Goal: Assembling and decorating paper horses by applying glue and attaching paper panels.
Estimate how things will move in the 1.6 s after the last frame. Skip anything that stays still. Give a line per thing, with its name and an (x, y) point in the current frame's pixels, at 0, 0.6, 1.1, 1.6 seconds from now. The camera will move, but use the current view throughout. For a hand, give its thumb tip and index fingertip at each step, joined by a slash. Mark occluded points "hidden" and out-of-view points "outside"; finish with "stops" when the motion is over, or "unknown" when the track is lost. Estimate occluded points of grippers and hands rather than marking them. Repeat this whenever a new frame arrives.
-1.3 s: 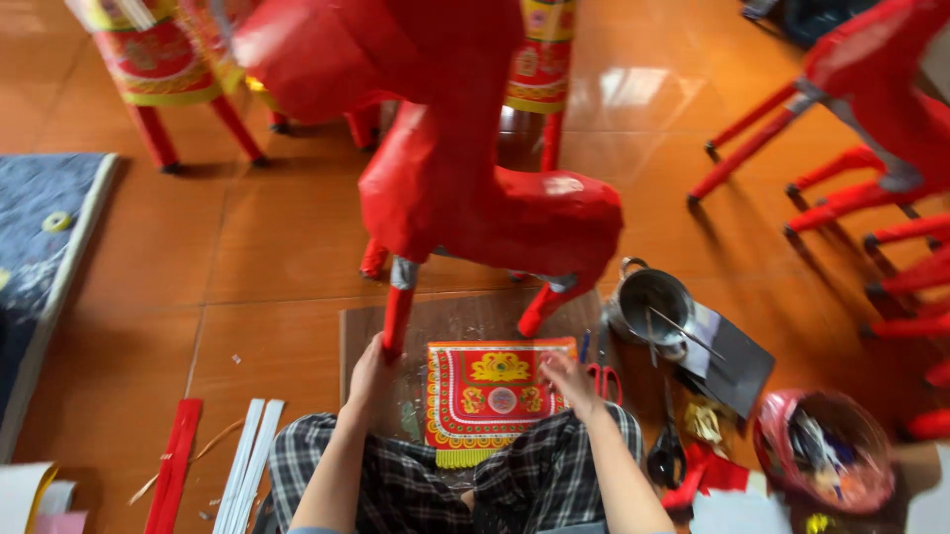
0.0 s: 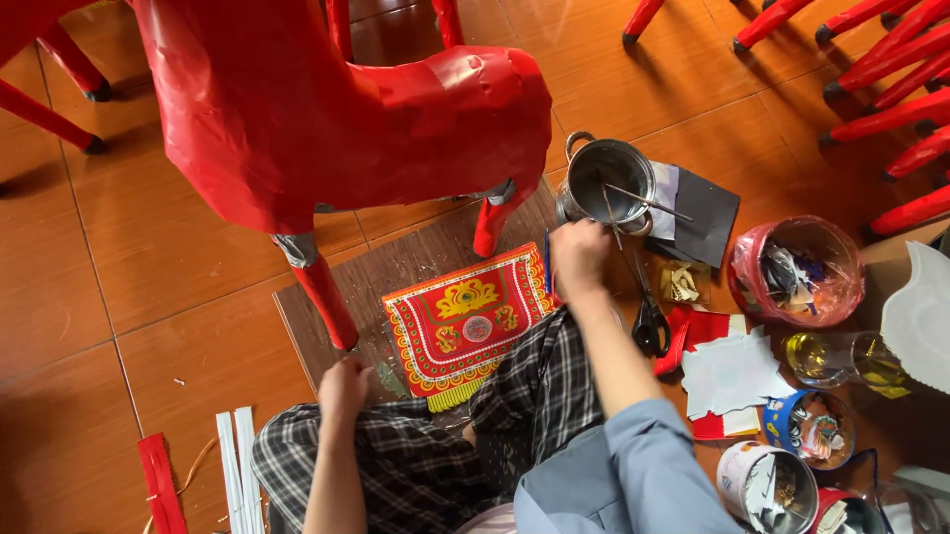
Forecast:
red and yellow decorated paper panel: (471, 325) (470, 323) (463, 319) (448, 335)
thin wooden glue brush: (612, 217) (586, 232) (625, 237) (623, 278)
left hand: (370, 368)/(366, 369) (430, 360)/(398, 359) (424, 350)/(412, 352) (400, 375)/(369, 368)
right hand: (560, 236)/(560, 239) (578, 277)/(587, 257) (631, 286)/(627, 273) (622, 311)/(618, 294)

